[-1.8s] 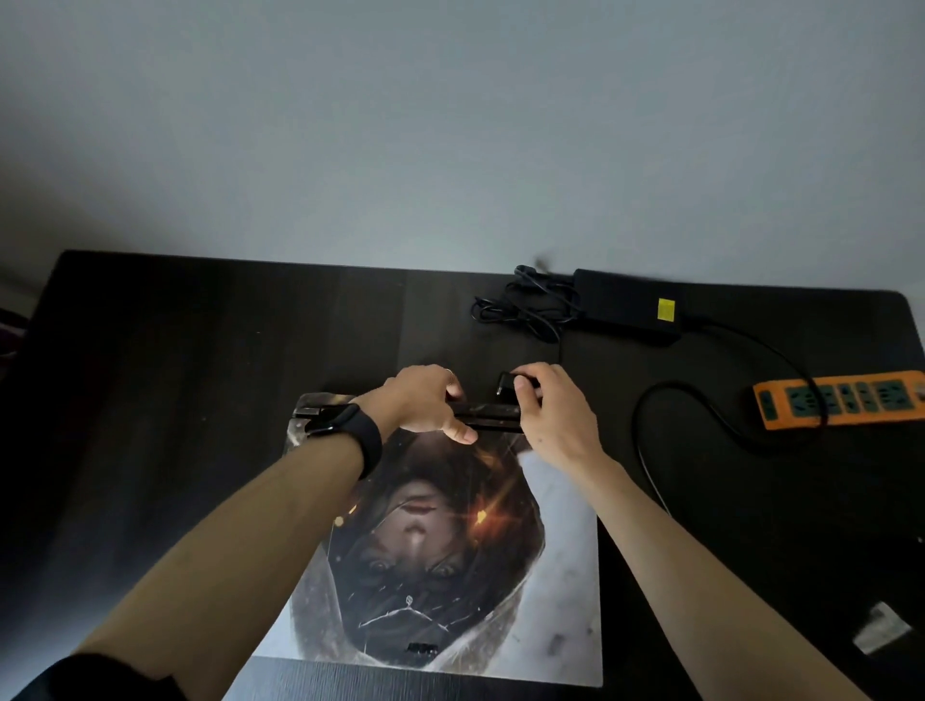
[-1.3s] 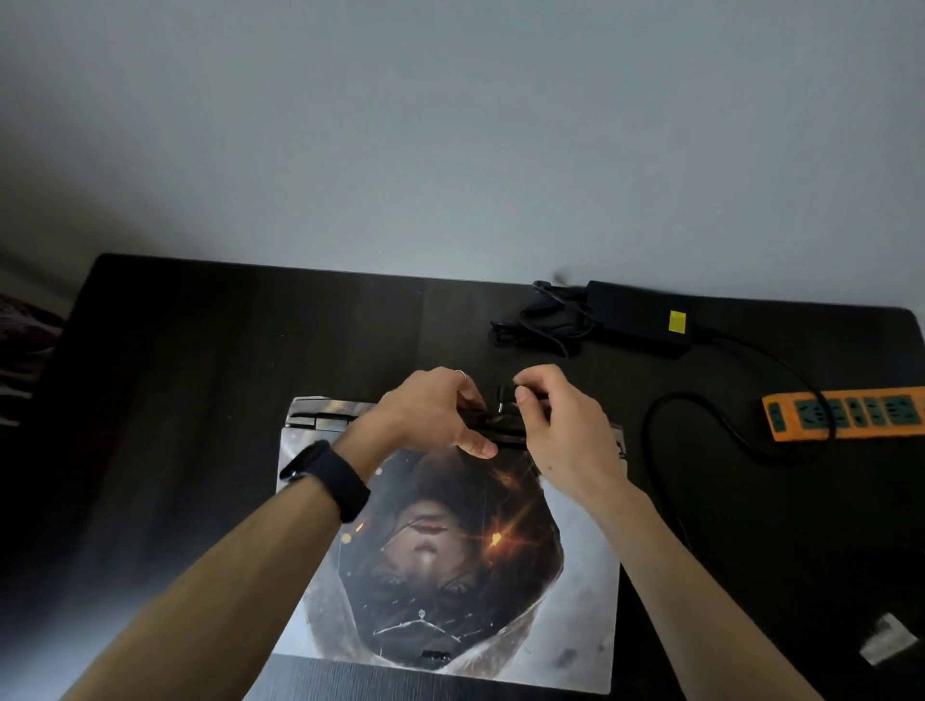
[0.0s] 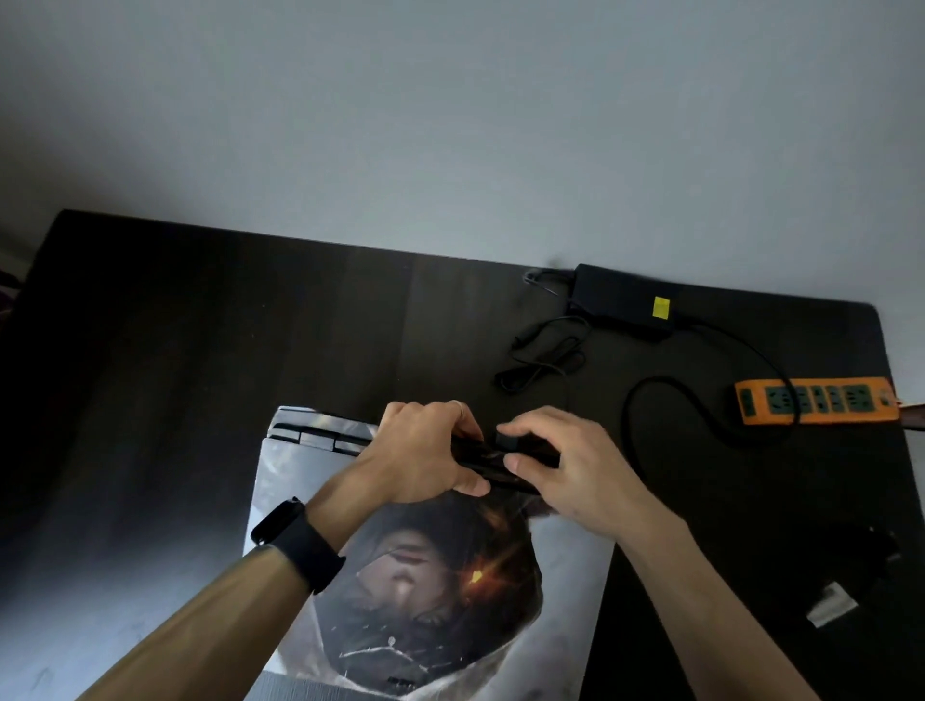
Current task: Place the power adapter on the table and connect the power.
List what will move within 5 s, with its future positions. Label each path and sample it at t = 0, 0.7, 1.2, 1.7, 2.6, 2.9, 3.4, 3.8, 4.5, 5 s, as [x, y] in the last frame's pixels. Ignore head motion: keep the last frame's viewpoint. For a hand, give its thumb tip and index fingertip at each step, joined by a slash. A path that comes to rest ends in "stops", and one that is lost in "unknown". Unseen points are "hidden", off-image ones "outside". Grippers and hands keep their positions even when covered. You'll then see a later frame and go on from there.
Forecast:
laptop with printed portrait lid: [422, 567] [425, 536] [432, 537] [435, 502] stops
power adapter's black mains plug and cord with white tag: [867, 556] [867, 556] [867, 556] [867, 556] outside [913, 532] [917, 501] [901, 435] [901, 406] outside
left hand: [492, 483]/[478, 435] [478, 444]/[466, 407] [483, 441]/[467, 404] [510, 472]/[487, 419] [797, 416]/[788, 381] [705, 403]/[709, 384] [853, 512]/[833, 468] [827, 421]/[815, 406] [819, 390]/[809, 371] [823, 396]/[802, 382]
right hand: [510, 455]/[498, 428] [537, 473]/[581, 438] [539, 469]/[585, 439] [594, 519]/[619, 486] [875, 532]/[877, 533] [853, 520]/[851, 516] [849, 494]/[844, 490] [864, 458]/[855, 445] [850, 424]/[865, 393] [851, 423]/[869, 393]

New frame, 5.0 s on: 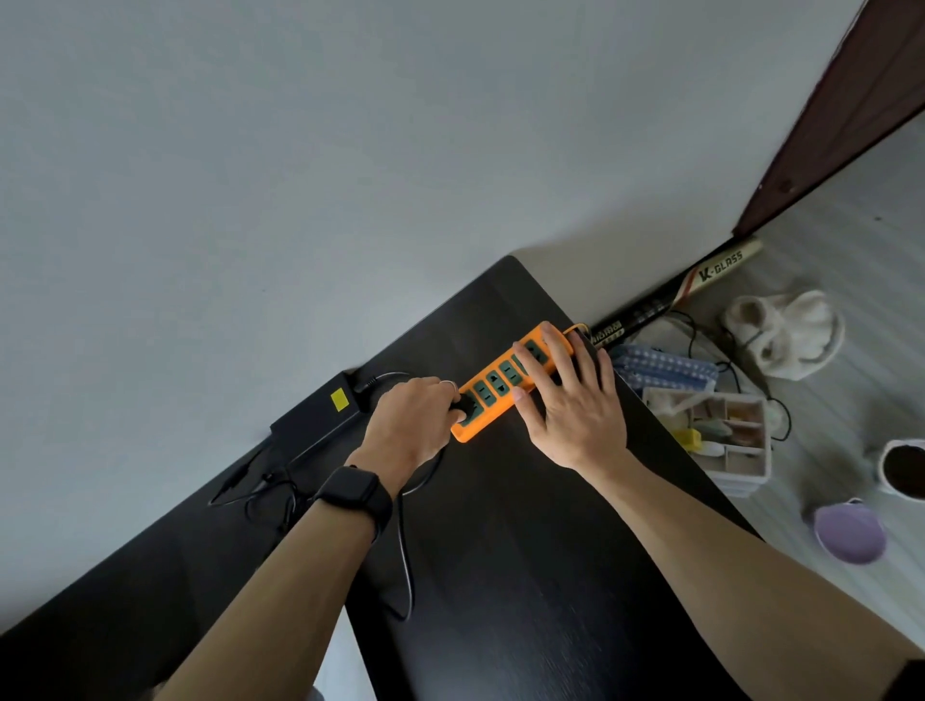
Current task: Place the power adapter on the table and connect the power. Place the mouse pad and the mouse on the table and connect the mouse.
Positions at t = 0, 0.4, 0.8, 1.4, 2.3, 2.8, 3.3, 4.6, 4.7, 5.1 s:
left hand: [462, 403]/[455, 395] [471, 400]/[461, 392] [477, 405]/[473, 383] [473, 404]/[468, 386] outside outside outside outside outside outside
right hand: [522, 390]/[527, 347] [522, 390]/[528, 346] [522, 389]/[529, 344] [526, 391]/[532, 345] outside outside outside outside outside outside

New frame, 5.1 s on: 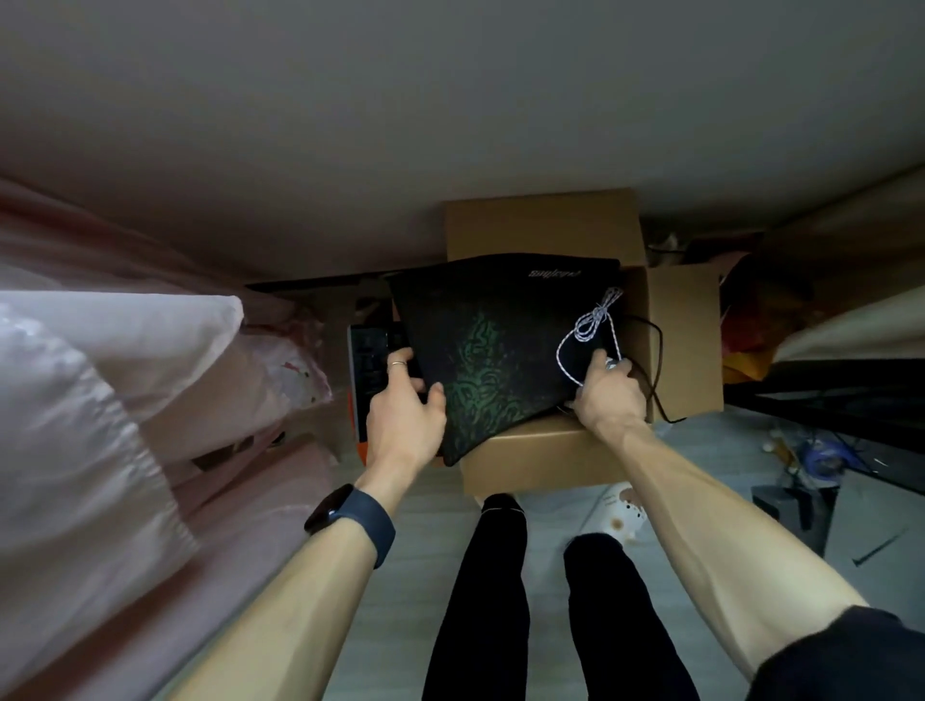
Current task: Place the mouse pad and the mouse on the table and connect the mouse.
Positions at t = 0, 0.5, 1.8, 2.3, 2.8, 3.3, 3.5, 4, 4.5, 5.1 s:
black mouse pad with green pattern: [499, 351] [542, 328] hidden outside outside outside outside outside outside outside
white wired mouse: [607, 373] [671, 379] outside outside outside outside outside outside outside outside
left hand: [437, 379]/[411, 350] [505, 351]/[509, 316] unknown
right hand: [581, 394]/[604, 363] [704, 413]/[732, 357] unknown

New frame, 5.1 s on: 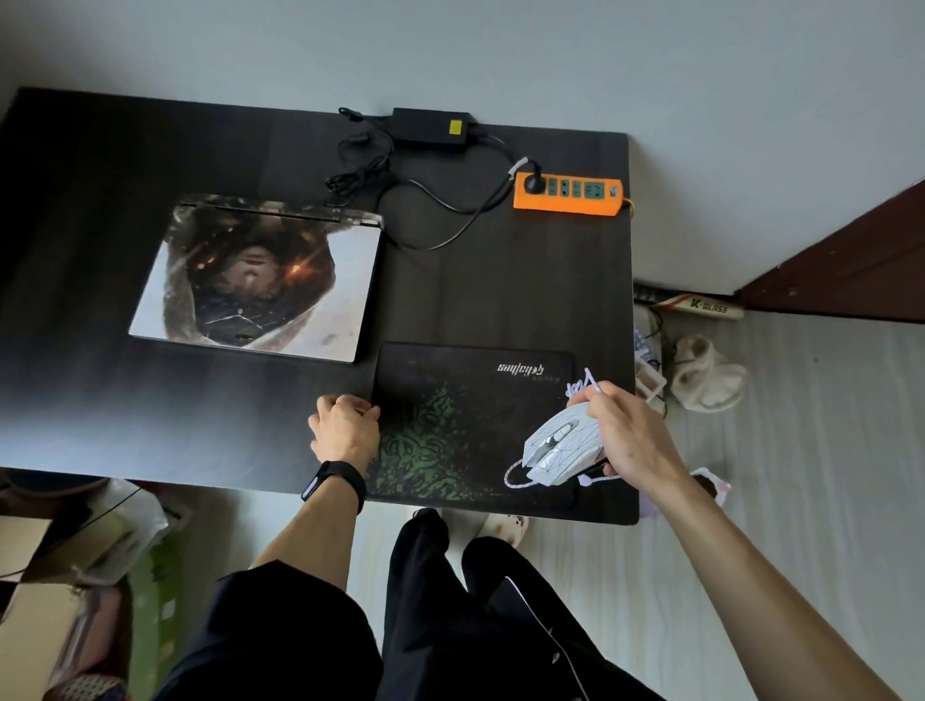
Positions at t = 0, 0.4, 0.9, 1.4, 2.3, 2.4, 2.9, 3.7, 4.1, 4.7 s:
white wired mouse: [564, 445] [551, 446] [477, 395] [423, 416] [465, 425] [473, 427] [478, 454] stops
left hand: [374, 407]/[367, 409] [394, 396]/[376, 390] [501, 413]/[460, 416] [429, 387]/[408, 417] [492, 432]/[438, 414] [500, 432]/[442, 411] [539, 396]/[518, 355] [380, 331]/[375, 338] [373, 299]/[368, 297] [376, 305]/[377, 294]
right hand: [596, 401]/[569, 412] [576, 406]/[549, 412] [622, 351]/[596, 359] [663, 318]/[648, 331] [592, 285]/[580, 259] [586, 292]/[580, 261] [553, 294]/[555, 267] [394, 326]/[396, 338] [391, 298]/[386, 304] [384, 309]/[377, 312]

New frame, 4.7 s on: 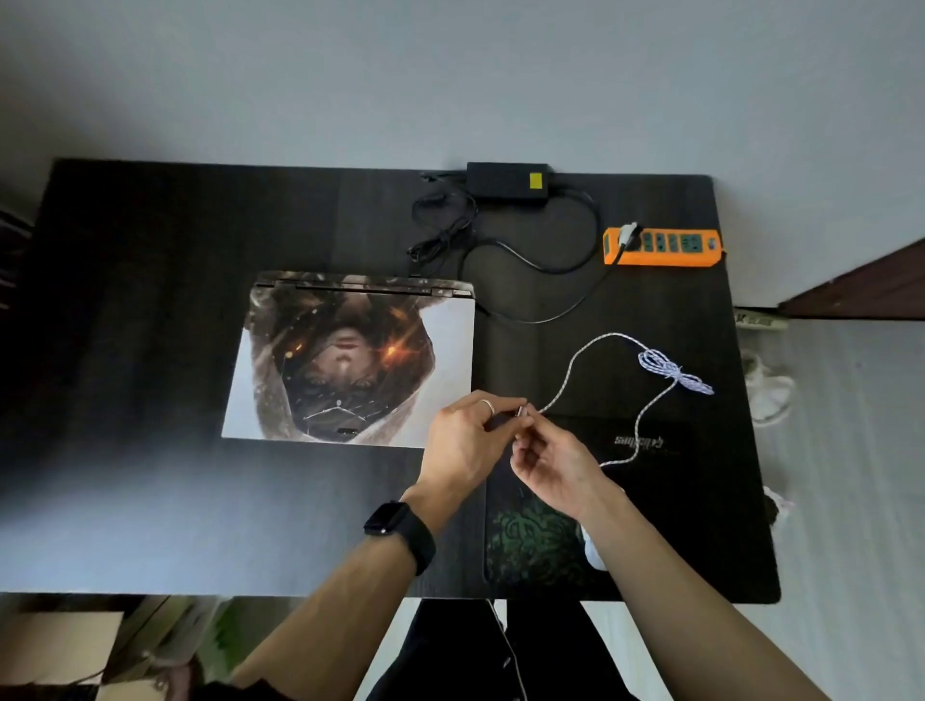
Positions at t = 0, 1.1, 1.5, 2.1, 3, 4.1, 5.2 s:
left hand: [523, 414]/[521, 400] [469, 396]/[438, 357] [475, 380]/[441, 346] [476, 377]/[441, 341] [468, 467]/[458, 372] [446, 441]/[456, 378] [311, 690]/[296, 635]
right hand: [521, 410]/[511, 412] [516, 383]/[520, 389] [507, 371]/[507, 373] [495, 367]/[491, 374] [487, 378]/[496, 373] [597, 443]/[609, 426] [346, 655]/[341, 611]

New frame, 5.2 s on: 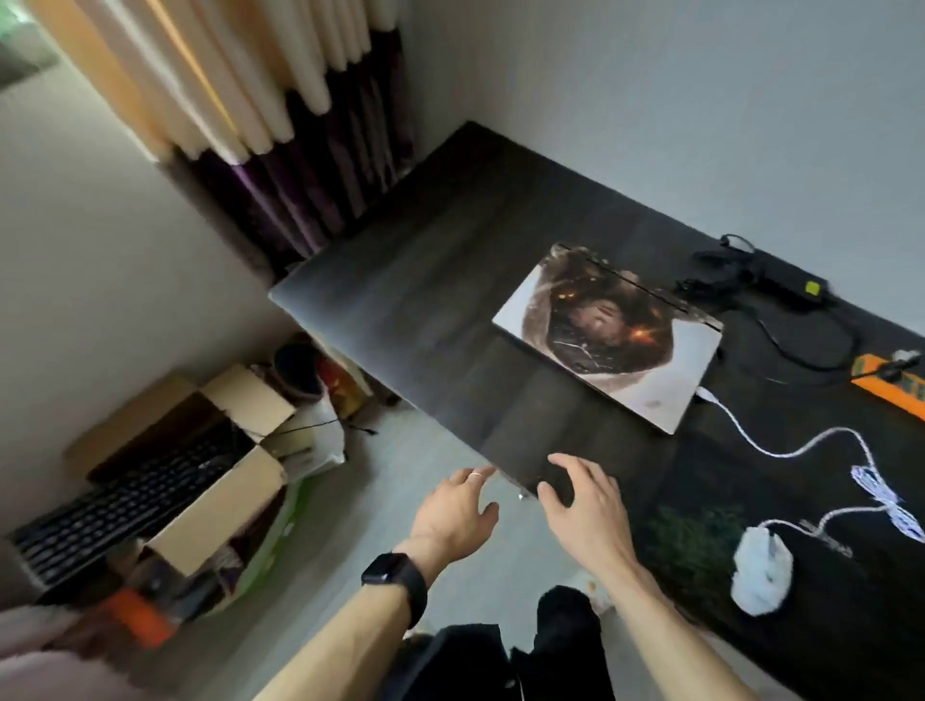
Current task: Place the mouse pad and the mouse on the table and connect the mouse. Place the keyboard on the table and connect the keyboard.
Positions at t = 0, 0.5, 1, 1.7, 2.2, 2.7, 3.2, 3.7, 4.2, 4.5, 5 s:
black wired keyboard: [127, 506] [127, 506] [127, 506] [137, 501] [136, 501] [86, 499] [74, 433] [239, 396] [445, 423] [501, 426] [505, 424]
left hand: [492, 503]/[489, 465] [192, 561]/[189, 537] [108, 496]/[103, 489] [132, 478]/[109, 475] [126, 477]/[107, 481] [76, 461]/[71, 466] [64, 385]/[59, 403] [258, 359]/[245, 358] [470, 412]/[464, 401] [525, 401]/[530, 387] [527, 387]/[532, 384]
right hand: [545, 488]/[550, 460] [234, 513]/[240, 493] [221, 436]/[240, 430] [242, 447]/[264, 443] [239, 443]/[258, 440] [195, 416]/[206, 434] [252, 405]/[252, 422] [511, 495]/[502, 526] [595, 551]/[573, 574] [562, 507]/[537, 518] [567, 485]/[554, 487]

